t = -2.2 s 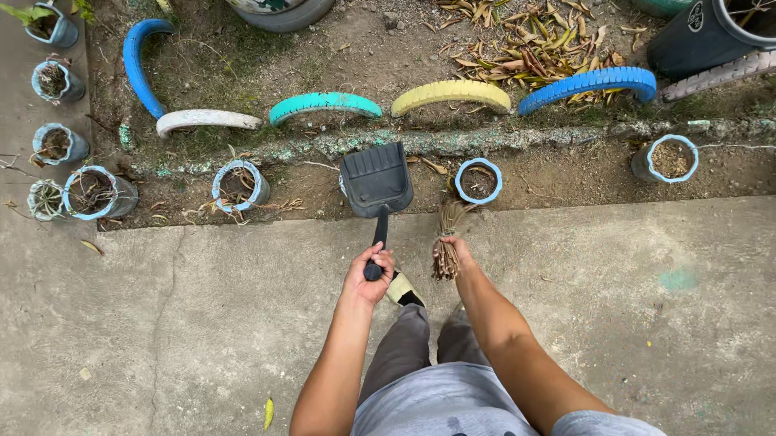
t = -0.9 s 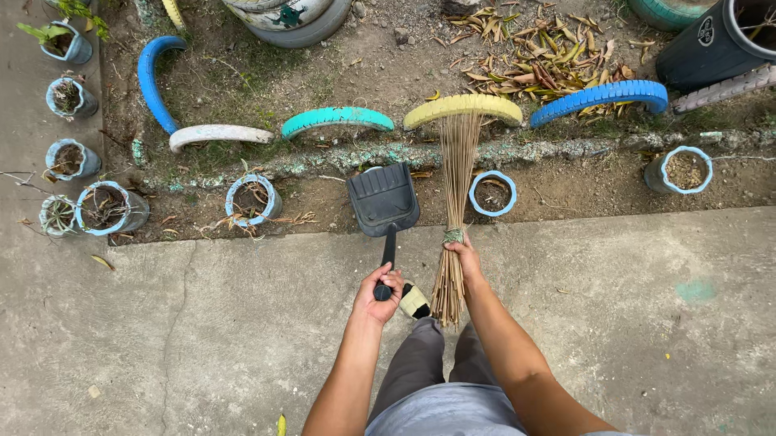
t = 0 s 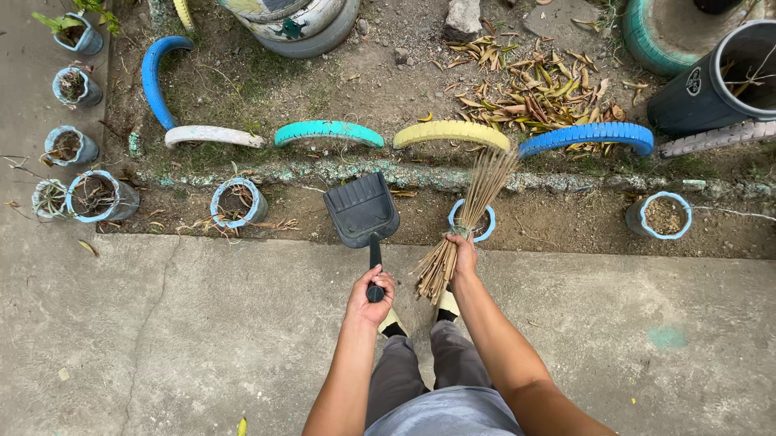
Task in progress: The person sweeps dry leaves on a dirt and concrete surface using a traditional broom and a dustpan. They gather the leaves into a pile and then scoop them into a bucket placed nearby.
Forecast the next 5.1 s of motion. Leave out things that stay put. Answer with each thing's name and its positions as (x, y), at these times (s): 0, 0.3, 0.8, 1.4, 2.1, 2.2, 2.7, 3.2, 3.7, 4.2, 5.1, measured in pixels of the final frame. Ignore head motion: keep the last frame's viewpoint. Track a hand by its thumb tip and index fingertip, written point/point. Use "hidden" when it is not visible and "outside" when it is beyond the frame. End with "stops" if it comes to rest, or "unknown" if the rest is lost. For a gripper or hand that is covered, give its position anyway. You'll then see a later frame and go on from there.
dark gray plastic dustpan: (364, 217) (386, 213) (369, 220) (325, 246) (248, 267) (254, 274) (324, 248) (341, 241) (361, 238) (384, 228) (324, 175)
stick broom: (467, 222) (504, 212) (486, 227) (459, 230) (386, 266) (411, 249) (414, 253) (454, 264) (482, 256) (461, 251) (449, 202)
left hand: (377, 265)/(380, 271) (393, 258)/(398, 265) (383, 271)/(393, 274) (355, 298)/(363, 302) (297, 337)/(306, 336) (304, 335)/(312, 335) (347, 310)/(356, 312) (372, 298)/(378, 302) (386, 294)/(393, 298) (403, 283)/(407, 288) (353, 246)/(362, 250)
right hand: (451, 235)/(456, 225) (511, 211)/(498, 209) (486, 232)/(474, 235) (459, 249)/(458, 236) (384, 276)/(376, 284) (402, 260)/(396, 266) (412, 260)/(405, 267) (454, 276)/(456, 267) (484, 271)/(485, 257) (459, 274)/(464, 249) (451, 198)/(439, 199)

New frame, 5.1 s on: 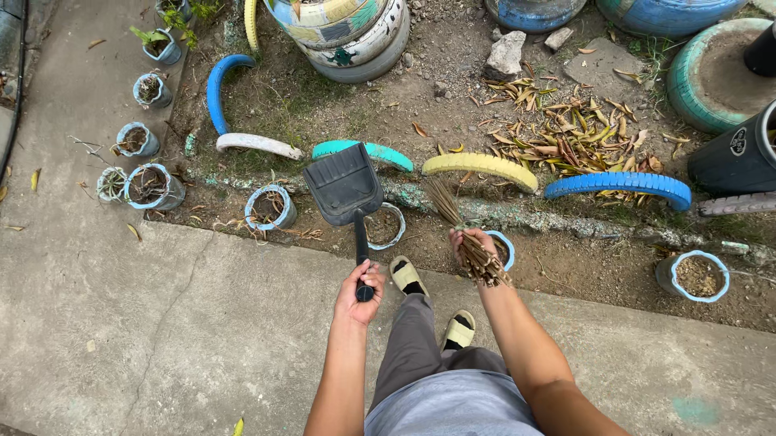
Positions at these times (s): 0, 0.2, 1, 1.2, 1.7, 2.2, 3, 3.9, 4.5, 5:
dark gray plastic dustpan: (347, 194) (347, 158) (385, 99) (389, 95) (394, 115) (429, 109) (379, 114) (344, 47) (371, 40) (334, 26)
stick broom: (462, 233) (428, 204) (487, 170) (467, 182) (480, 194) (489, 192) (550, 196) (507, 94) (450, 94) (469, 68)
pile of dry leaves: (582, 138) (582, 138) (582, 138) (582, 138) (582, 138) (582, 138) (582, 138) (568, 65) (579, 142) (579, 142)
left hand: (364, 263)/(372, 267) (352, 233)/(362, 237) (373, 160)/(380, 167) (377, 164)/(384, 170) (395, 173)/(399, 180) (415, 174)/(423, 182) (394, 155)/(393, 161) (362, 107)/(370, 112) (369, 97)/(380, 101) (350, 77)/(357, 82)
right hand: (464, 229)/(453, 228) (433, 200)/(420, 202) (494, 156)/(482, 161) (470, 180)/(458, 178) (487, 190)/(478, 188) (486, 190)/(474, 188) (557, 197)/(538, 192) (492, 91)/(485, 95) (449, 85)/(446, 92) (461, 61)/(457, 63)

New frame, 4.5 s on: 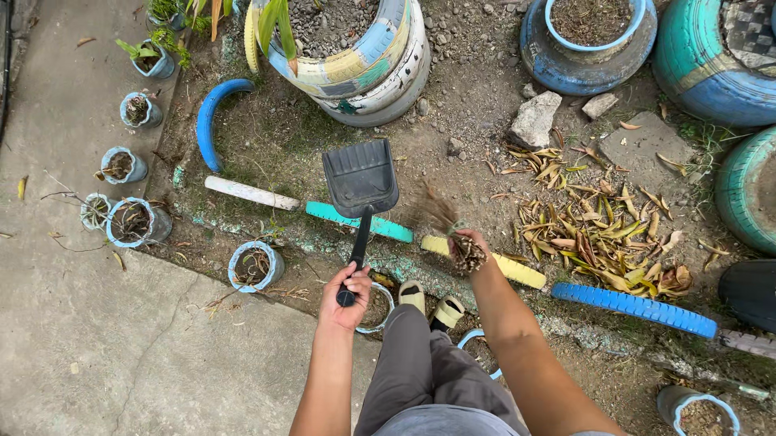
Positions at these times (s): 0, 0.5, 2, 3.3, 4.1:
dark gray plastic dustpan: (361, 188) (321, 154) (359, 115) (522, 13) outside
stick broom: (453, 234) (480, 209) (408, 138) (561, 133) (643, 152)
pile of dry leaves: (600, 236) (600, 236) (600, 236) (600, 236) (681, 186)
left hand: (350, 263)/(363, 265) (333, 223)/(341, 226) (359, 157)/(358, 166) (477, 69)/(482, 83) (574, 18)/(573, 37)
right hand: (454, 223)/(448, 229) (472, 197)/(468, 197) (408, 137)/(401, 142) (575, 122)/(563, 122) (640, 151)/(632, 148)

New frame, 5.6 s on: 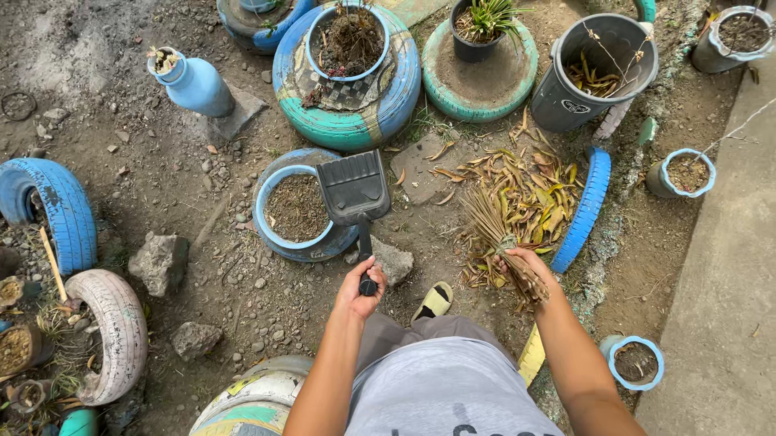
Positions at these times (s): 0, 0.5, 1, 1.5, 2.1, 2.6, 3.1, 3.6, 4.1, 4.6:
dark gray plastic dustpan: (355, 195) (431, 177) (436, 183) (439, 187) (472, 215) (460, 215) (435, 207) (395, 188) (391, 178) (429, 153)
stick broom: (503, 245) (507, 256) (486, 304) (483, 302) (499, 335) (497, 309) (516, 285) (495, 251) (508, 266) (517, 246)
pile of dry leaves: (524, 203) (538, 191) (525, 195) (531, 199) (548, 198) (545, 195) (527, 185) (509, 184) (510, 175) (528, 182)
left hand: (372, 258)/(373, 266) (413, 222)/(418, 229) (389, 211)/(387, 216) (408, 221)/(406, 224) (427, 241)/(429, 249) (419, 240)/(422, 249) (403, 240)/(402, 246) (369, 227)/(366, 231) (376, 214)/(373, 218) (407, 217)/(412, 223)
right hand: (504, 247)/(496, 252) (507, 262)/(491, 261) (490, 288)/(484, 289) (499, 306)/(492, 304) (501, 321)/(496, 319) (494, 308)/(485, 306) (516, 294)/(506, 287) (514, 250)/(497, 237) (521, 272)/(499, 259) (516, 246)/(506, 248)

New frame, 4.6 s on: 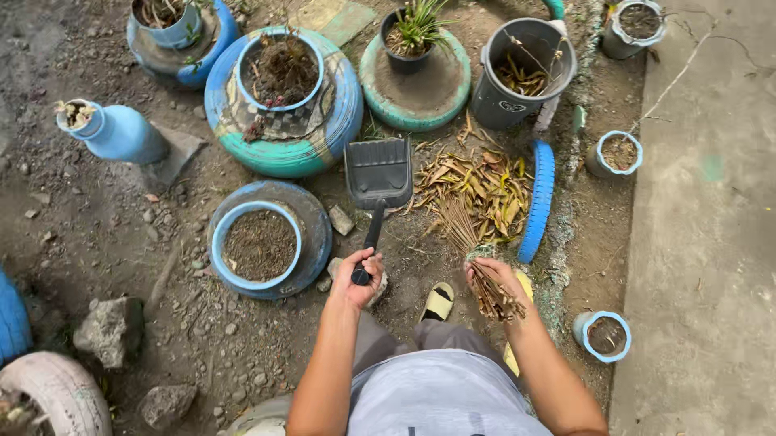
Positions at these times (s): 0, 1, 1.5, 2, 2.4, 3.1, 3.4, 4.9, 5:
dark gray plastic dustpan: (378, 182) (258, 201) (240, 188) (272, 163) (291, 134) (291, 137) (292, 135) (277, 183) (274, 189)
stick broom: (479, 257) (353, 237) (343, 213) (411, 155) (377, 145) (385, 145) (380, 139) (395, 223) (407, 223)
pile of dry leaves: (479, 190) (457, 184) (457, 184) (471, 165) (459, 147) (476, 173) (475, 184) stops
left hand: (368, 250)/(374, 254) (270, 281)/(281, 281) (262, 263)/(271, 263) (297, 237)/(306, 237) (307, 212)/(318, 211) (314, 209)/(323, 209) (316, 202)/(325, 203) (282, 231)/(282, 237) (281, 237)/(281, 242)
right hand: (478, 257)/(469, 260) (352, 233)/(349, 238) (340, 214)/(334, 222) (407, 147)/(406, 148) (377, 136)/(369, 142) (376, 143)/(376, 147) (377, 129)/(372, 132) (395, 219)/(386, 226) (403, 224)/(394, 232)

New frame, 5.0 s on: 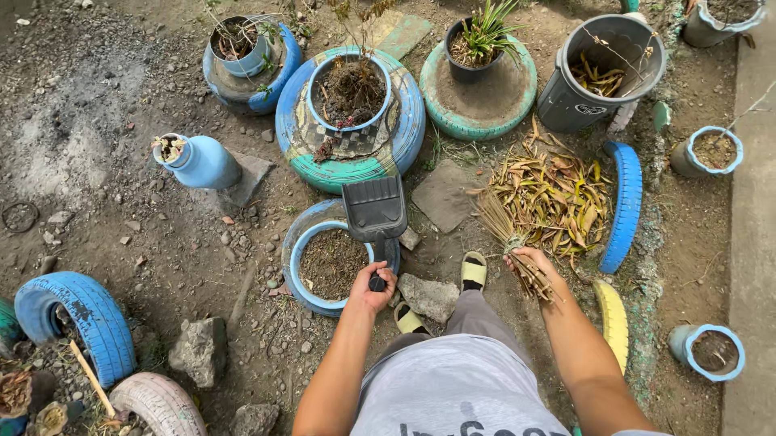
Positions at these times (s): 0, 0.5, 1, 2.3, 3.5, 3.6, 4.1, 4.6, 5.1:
dark gray plastic dustpan: (375, 214) (428, 200) (517, 203) (526, 127) (522, 137) (522, 138) (514, 134) (518, 130) (514, 122)
stick broom: (513, 245) (571, 278) (647, 255) (570, 238) (584, 227) (584, 216) (540, 203) (555, 231) (534, 183)
pile of dry leaves: (552, 197) (561, 195) (557, 192) (557, 192) (568, 163) (568, 166) (555, 138) (563, 134) (565, 113)
left hand: (383, 262)/(382, 268) (423, 249)/(421, 252) (492, 215)/(491, 221) (513, 108)/(508, 115) (529, 133)/(524, 135) (525, 134)/(521, 136) (513, 131)/(508, 138) (518, 140)/(512, 141) (516, 126)/(510, 130)
right hand: (509, 246)/(498, 254) (582, 291)/(576, 283) (648, 258)/(639, 258) (562, 237)/(549, 237) (574, 221)/(588, 236) (576, 208)/(588, 223) (538, 203)/(548, 212) (547, 231)/(534, 235) (530, 185)/(517, 191)

